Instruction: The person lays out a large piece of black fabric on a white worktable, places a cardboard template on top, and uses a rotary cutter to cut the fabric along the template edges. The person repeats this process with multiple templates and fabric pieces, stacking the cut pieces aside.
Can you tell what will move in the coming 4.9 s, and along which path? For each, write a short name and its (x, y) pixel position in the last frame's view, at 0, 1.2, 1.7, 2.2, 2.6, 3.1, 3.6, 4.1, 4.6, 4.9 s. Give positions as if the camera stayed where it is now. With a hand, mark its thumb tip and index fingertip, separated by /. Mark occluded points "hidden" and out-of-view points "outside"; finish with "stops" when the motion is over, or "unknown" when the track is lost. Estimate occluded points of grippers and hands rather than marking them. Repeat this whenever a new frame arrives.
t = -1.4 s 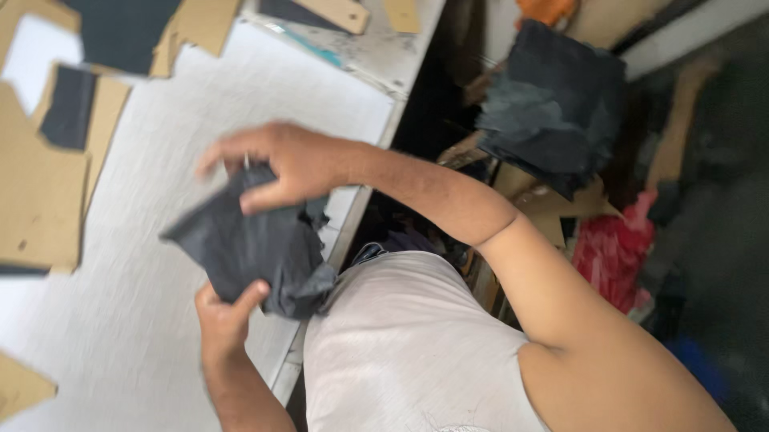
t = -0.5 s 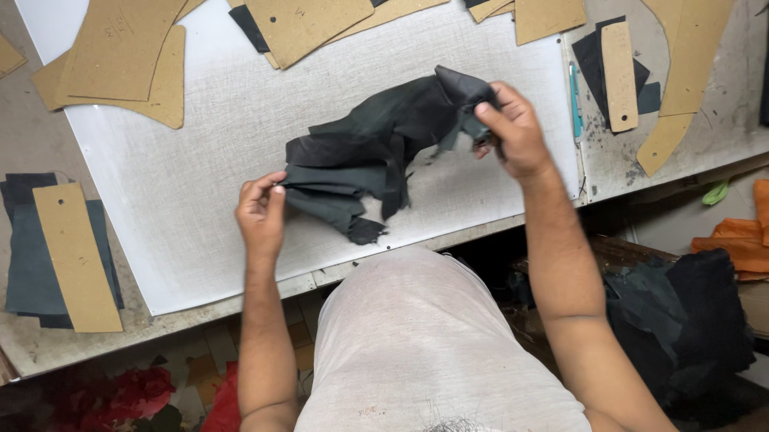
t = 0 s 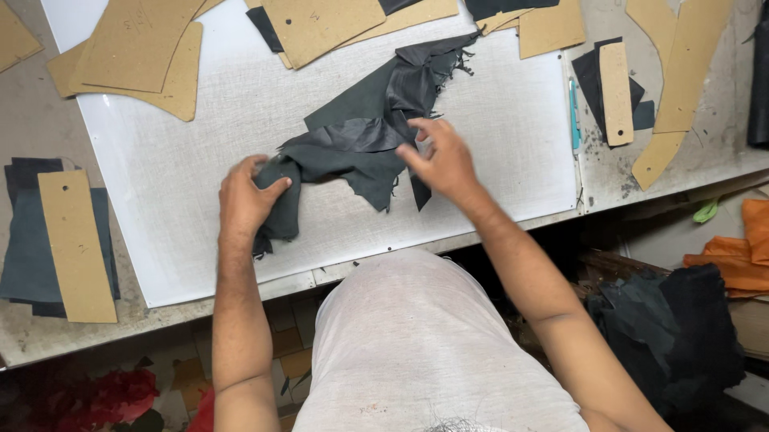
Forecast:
large ragged black leather piece: (354, 134) (340, 39) (353, 109) (345, 108) (331, 116) (342, 125) (358, 136) (356, 129) (354, 139) (348, 143)
left hand: (288, 181)/(268, 159) (85, 12)/(97, 33) (276, 208)/(260, 183) (227, 185)/(225, 197) (227, 222)/(211, 218) (229, 226)/(220, 227) (254, 233)/(250, 223) (453, 139)/(462, 111) (489, 213)/(497, 151) (477, 209)/(480, 155)
right hand: (411, 142)/(417, 119) (570, 19)/(573, 8) (518, 241)/(509, 222) (486, 117)/(513, 97) (479, 126)/(489, 116) (499, 128)/(506, 124) (485, 140)/(510, 110) (526, 148)/(540, 131) (496, 211)/(510, 196) (487, 232)/(496, 218)

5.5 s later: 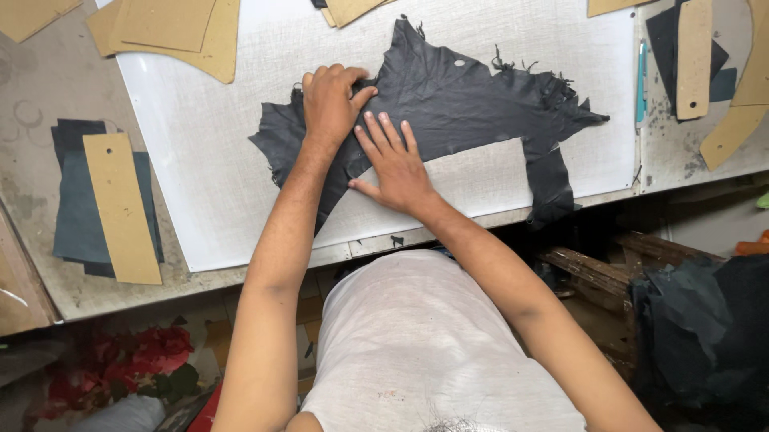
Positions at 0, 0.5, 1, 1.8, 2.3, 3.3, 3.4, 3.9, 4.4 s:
large ragged black leather piece: (427, 110) (441, 100) (434, 115) (430, 107) (414, 108) (395, 118) stops
wide notched cardboard template with hole: (354, 10) (354, 10) (354, 10) (354, 10) (354, 10) (354, 10) (354, 10) outside outside
left hand: (376, 91)/(362, 75) (389, 77)/(378, 75) (379, 87)/(385, 82) (545, 145)/(567, 134) (540, 161)/(564, 118) (342, 169)/(314, 134) (323, 155)/(308, 129) (361, 32)/outside (346, 16)/outside
right hand: (354, 185)/(362, 130) (398, 166)/(422, 110) (577, 143)/(599, 122) (580, 259)/(583, 261) (586, 230)/(593, 223) (459, 165)/(469, 128) (465, 159)/(477, 123) stops

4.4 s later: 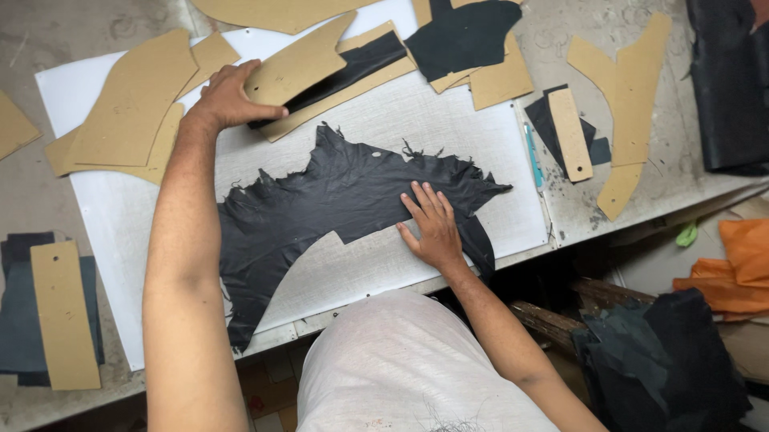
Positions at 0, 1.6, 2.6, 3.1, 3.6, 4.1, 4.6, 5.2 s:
large ragged black leather piece: (336, 198) (336, 198) (336, 198) (311, 179) (310, 184) (319, 175) (315, 172) (338, 164)
long rectangular cardboard template: (348, 91) hidden (363, 210) (321, 216) (329, 221) (327, 215) stops
right hand: (399, 225)/(404, 196) (409, 220)/(410, 198) (439, 202)/(440, 172) (352, 220)/(335, 204) (289, 262)/(269, 242) (286, 256)/(266, 237) (281, 246)/(260, 228) (404, 209)/(402, 193)

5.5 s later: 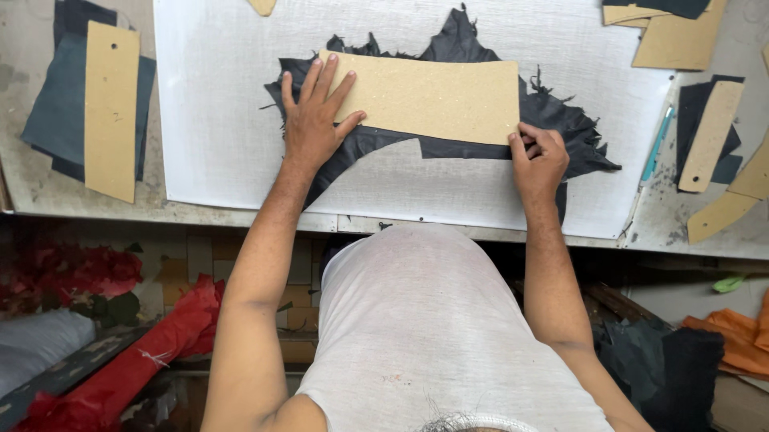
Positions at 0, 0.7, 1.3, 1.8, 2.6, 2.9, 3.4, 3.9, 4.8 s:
large ragged black leather piece: (445, 50) (455, 53) (452, 47) (455, 44) (433, 54) (418, 49) (440, 43) (444, 44) (454, 48)
long rectangular cardboard template: (421, 100) (423, 99) (420, 92) (421, 88) (430, 105) (424, 102) (431, 88) (432, 89) (443, 97)
left hand: (367, 117)/(353, 75) (518, 157)/(526, 114) (516, 141)/(518, 85) (517, 138)/(519, 81) (352, 66)/(353, 48) (328, 56)/(308, 51) (312, 68)/(288, 53) (313, 143)/(284, 128) (375, 120)/(359, 66)
right hand: (514, 137)/(520, 129) (524, 75)/(537, 74) (533, 73)/(542, 79) (531, 71)/(540, 78) (492, 140)/(497, 117) (361, 122)/(346, 96) (374, 94)/(357, 84) (373, 100)/(360, 88) (538, 150)/(543, 142)

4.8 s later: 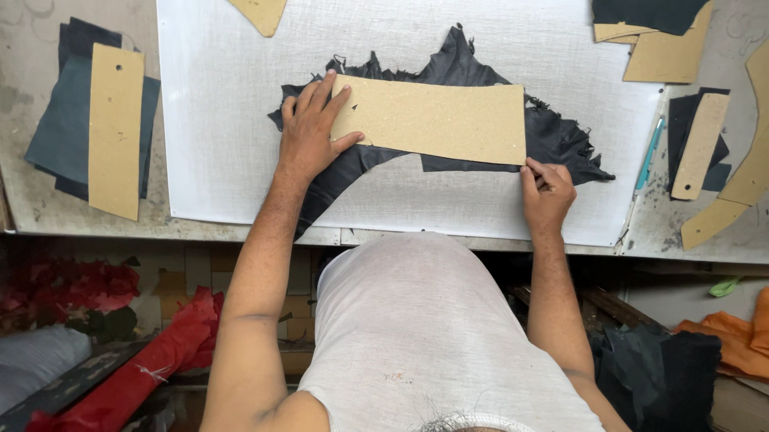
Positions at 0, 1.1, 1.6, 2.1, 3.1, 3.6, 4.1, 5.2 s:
large ragged black leather piece: (439, 72) (439, 72) (439, 72) (439, 72) (407, 115) (432, 111) (438, 121) (441, 126)
long rectangular cardboard template: (429, 120) (425, 116) (423, 118) (419, 117) (591, 25) stops
left hand: (364, 142)/(347, 91) (364, 136)/(349, 87) (363, 135)/(351, 86) (359, 137)/(345, 88) (444, 154)/(451, 124) (494, 183)/(475, 119) (566, 225)/(582, 159) outside
right hand: (524, 169)/(529, 161) (522, 162)/(526, 153) (518, 166)/(526, 154) (517, 170)/(523, 160) (547, 107)/(575, 72) (619, 171)/(636, 154) (611, 180)/(618, 181) (645, 174)/(661, 164)

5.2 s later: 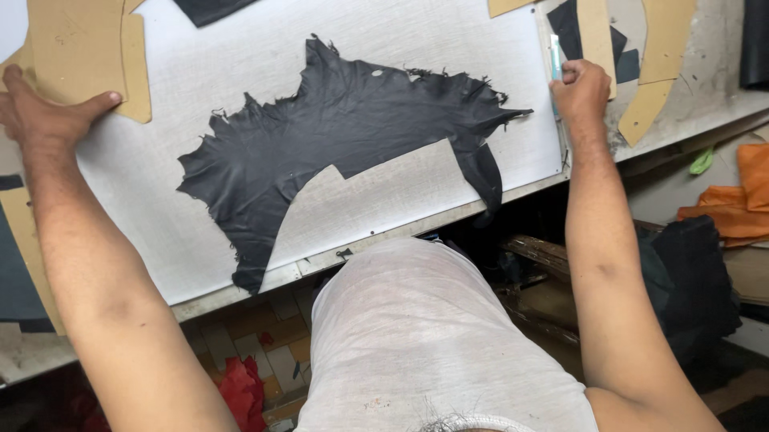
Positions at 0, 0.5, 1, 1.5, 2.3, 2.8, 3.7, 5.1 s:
large ragged black leather piece: (330, 130) (330, 130) (330, 130) (330, 130) (275, 163) (276, 162) (257, 169) (257, 169)
curved tapered cardboard template: (75, 50) (380, 85) (371, 127) (368, 132) (361, 125) (368, 122) (375, 128) (333, 138)
teal cutter knife: (556, 62) (504, 122) (477, 116) (480, 126) (469, 84) (465, 72) (478, 133) (374, 75)
left hand: (102, 94)/(24, 80) (274, 148)/(279, 136) (321, 166)/(317, 142) (323, 167)/(316, 146) (415, 162)/(409, 130) (433, 156)/(429, 120) (334, 163)/(316, 130) (350, 175)/(323, 145)
right hand: (550, 86)/(559, 69) (506, 105)/(481, 102) (454, 132)/(458, 110) (456, 131)/(459, 122) (448, 97)/(457, 79) (452, 81)/(465, 74) (461, 133)/(462, 122) (361, 99)/(356, 80)

